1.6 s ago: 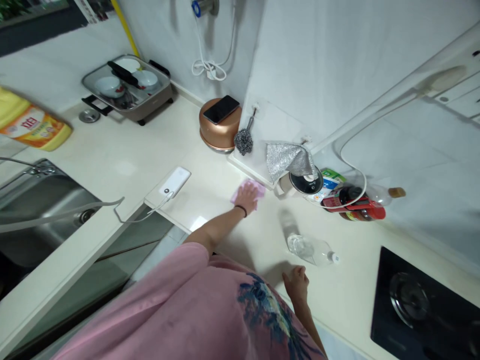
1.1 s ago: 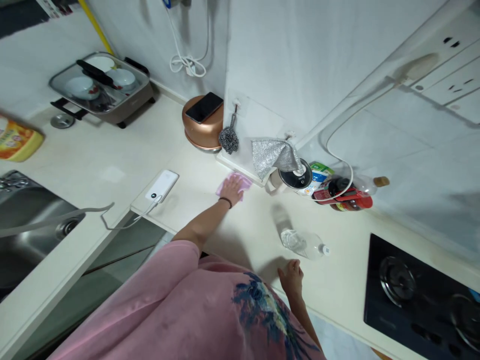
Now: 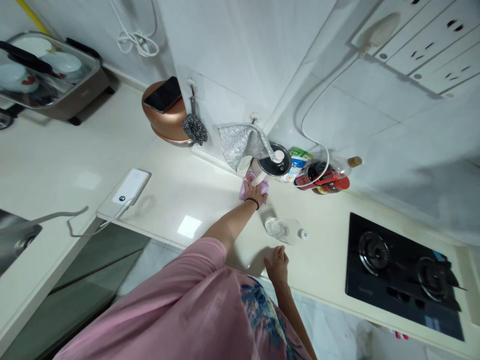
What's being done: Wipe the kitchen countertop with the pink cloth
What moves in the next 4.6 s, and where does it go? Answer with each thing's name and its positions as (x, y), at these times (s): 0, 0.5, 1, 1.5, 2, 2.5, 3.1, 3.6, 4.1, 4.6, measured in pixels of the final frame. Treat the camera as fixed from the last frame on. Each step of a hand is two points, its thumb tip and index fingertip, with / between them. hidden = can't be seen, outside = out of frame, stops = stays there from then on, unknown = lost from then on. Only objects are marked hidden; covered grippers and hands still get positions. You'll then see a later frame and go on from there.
pink cloth: (254, 187) (249, 219) (192, 183) (222, 183) (203, 194) (208, 207) (176, 216) (207, 226) (210, 217) (184, 209)
left hand: (267, 196)/(265, 188) (256, 236)/(257, 218) (213, 197)/(205, 185) (237, 193)/(233, 181) (213, 203)/(211, 190) (219, 216)/(216, 202) (189, 224)/(182, 210) (217, 236)/(214, 220) (219, 227)/(218, 213) (196, 213)/(187, 202)

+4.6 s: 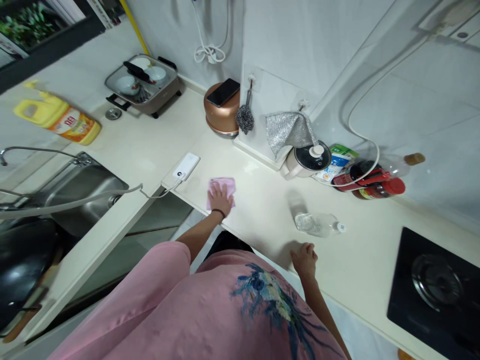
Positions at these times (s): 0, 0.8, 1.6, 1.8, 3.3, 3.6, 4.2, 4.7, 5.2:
pink cloth: (221, 191) (238, 198) (224, 188) (220, 186) hidden (279, 194) (224, 147) (230, 161) (268, 204)
left hand: (231, 197)/(224, 186) (239, 201)/(243, 193) unknown

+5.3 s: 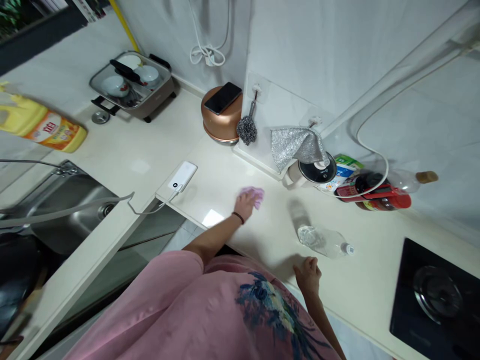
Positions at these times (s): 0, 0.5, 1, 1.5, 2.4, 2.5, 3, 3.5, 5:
pink cloth: (252, 196) (219, 195) (263, 218) (195, 201) (288, 208) (292, 203) (290, 214) (274, 227) (223, 171)
left hand: (250, 204)/(258, 198) (221, 205)/(225, 195) (262, 224)/(270, 219) (200, 211)/(201, 198) (286, 215)/(297, 212) (293, 211)/(300, 206) (285, 223)/(297, 220) (271, 235)/(281, 233) (228, 180)/(229, 170)

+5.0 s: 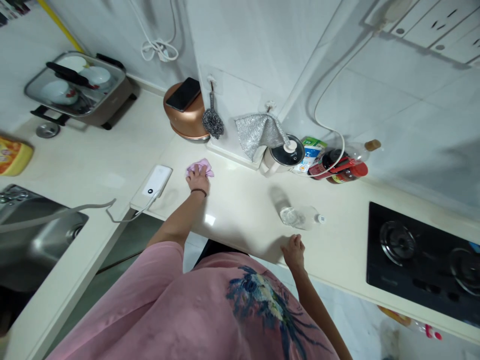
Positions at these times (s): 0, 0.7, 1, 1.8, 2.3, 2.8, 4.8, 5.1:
pink cloth: (200, 169) (236, 210) (188, 191) (241, 209) (177, 194) (177, 196) (268, 213) (249, 184)
clear plastic bottle: (301, 217) (301, 217) (301, 217) (301, 217) (301, 217) (264, 208) (311, 226) (311, 226)
left hand: (206, 177)/(206, 168) (235, 217)/(243, 212) (194, 201)/(194, 190) (240, 218)/(248, 212) (184, 202)/(182, 191) (185, 203)/(182, 193) (265, 219)/(275, 215) (248, 191)/(256, 187)
right hand: (284, 246)/(292, 236) (284, 246)/(293, 235) (284, 246)/(292, 235) (284, 246)/(292, 234) (292, 227)/(312, 219) (264, 220)/(273, 204) (289, 247)/(300, 241) (290, 247)/(301, 242)

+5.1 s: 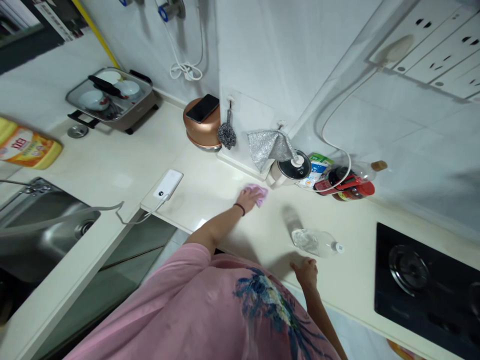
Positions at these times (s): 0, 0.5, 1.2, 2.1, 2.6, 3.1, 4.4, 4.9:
pink cloth: (255, 194) (200, 173) (269, 233) (281, 223) (238, 204) (231, 185) (218, 197) (240, 220)
left hand: (253, 201)/(262, 198) (205, 180)/(204, 171) (266, 242)/(275, 239) (279, 233)/(287, 230) (238, 214)/(245, 207) (244, 199)/(243, 188) (232, 209)/(230, 198) (241, 231)/(246, 221)

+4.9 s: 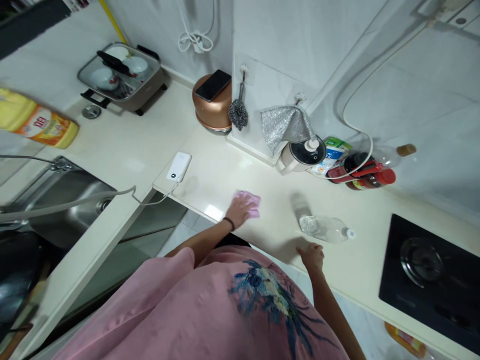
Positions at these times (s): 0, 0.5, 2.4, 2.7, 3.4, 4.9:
pink cloth: (247, 204) (206, 199) (238, 195) (196, 181) (196, 184) (225, 177)
clear plastic bottle: (325, 229) (325, 229) (325, 229) (326, 229) (256, 215) (321, 224)
left hand: (248, 214)/(253, 205) (212, 209)/(211, 197) (240, 204)/(244, 195) (201, 187)/(198, 178) (202, 190)/(199, 181) (229, 185)/(229, 176)

